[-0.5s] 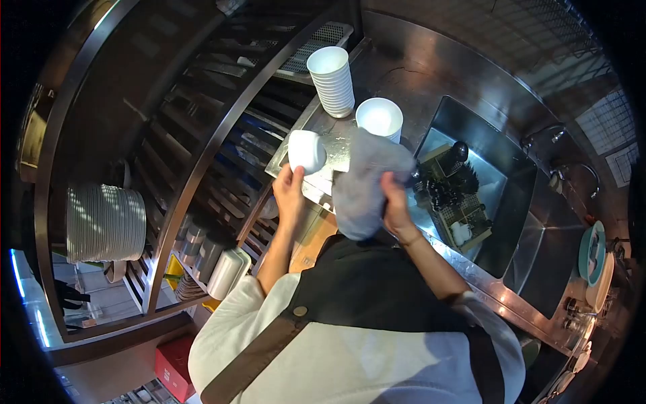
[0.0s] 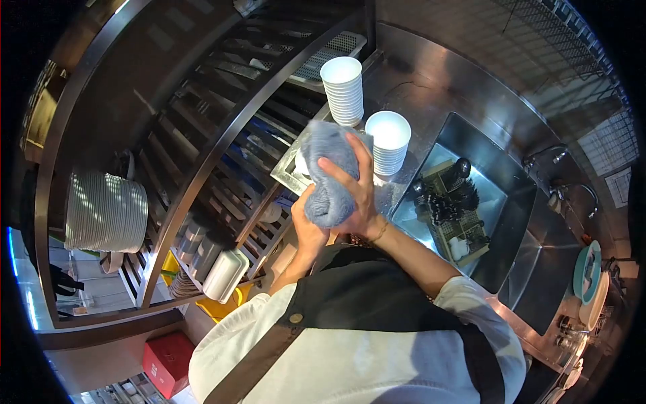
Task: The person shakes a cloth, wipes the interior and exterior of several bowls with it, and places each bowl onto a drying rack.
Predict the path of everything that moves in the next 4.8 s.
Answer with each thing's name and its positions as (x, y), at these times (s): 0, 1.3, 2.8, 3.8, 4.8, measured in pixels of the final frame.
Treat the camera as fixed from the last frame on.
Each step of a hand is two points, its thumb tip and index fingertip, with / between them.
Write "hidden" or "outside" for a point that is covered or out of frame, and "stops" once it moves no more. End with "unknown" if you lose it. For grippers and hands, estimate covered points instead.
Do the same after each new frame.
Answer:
gray-blue cloth: (331, 172) (354, 198) (351, 207) (371, 207) (424, 213)
small white bowl: hidden (336, 175) (344, 168) (383, 128) (388, 128)
left hand: (328, 194)/(330, 187) (308, 153)/(342, 148) (326, 160)/(343, 151) (380, 153)/(378, 145) (318, 172)/(319, 170)
right hand: (316, 206)/(327, 157) (346, 216)/(342, 191) (341, 229)/(349, 170) (402, 195)/(394, 179) (469, 203)/(443, 190)

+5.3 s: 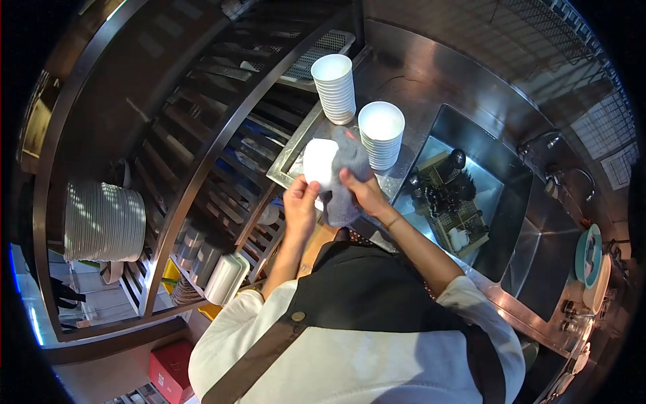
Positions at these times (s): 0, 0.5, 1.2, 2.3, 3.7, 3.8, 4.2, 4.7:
gray-blue cloth: (346, 177) (312, 155) (332, 186) (330, 197) (439, 212) (455, 210) (481, 213) hidden
small white bowl: (320, 163) (311, 172) (297, 185) (312, 154) (383, 106) (378, 104) (387, 114) (386, 118)
left hand: (315, 181)/(319, 179) (286, 183)/(294, 170) (274, 162)/(305, 163) (295, 149)/(310, 140) (379, 131)/(374, 129) (374, 127)/(372, 123) (382, 136)/(381, 133) (383, 139)/(383, 123)
right hand: (343, 167)/(341, 148) (297, 212)/(270, 175) (329, 216)/(309, 201) (309, 198)/(311, 168) (490, 191)/(465, 177) (515, 194)/(492, 173) (532, 209)/(512, 183) unknown

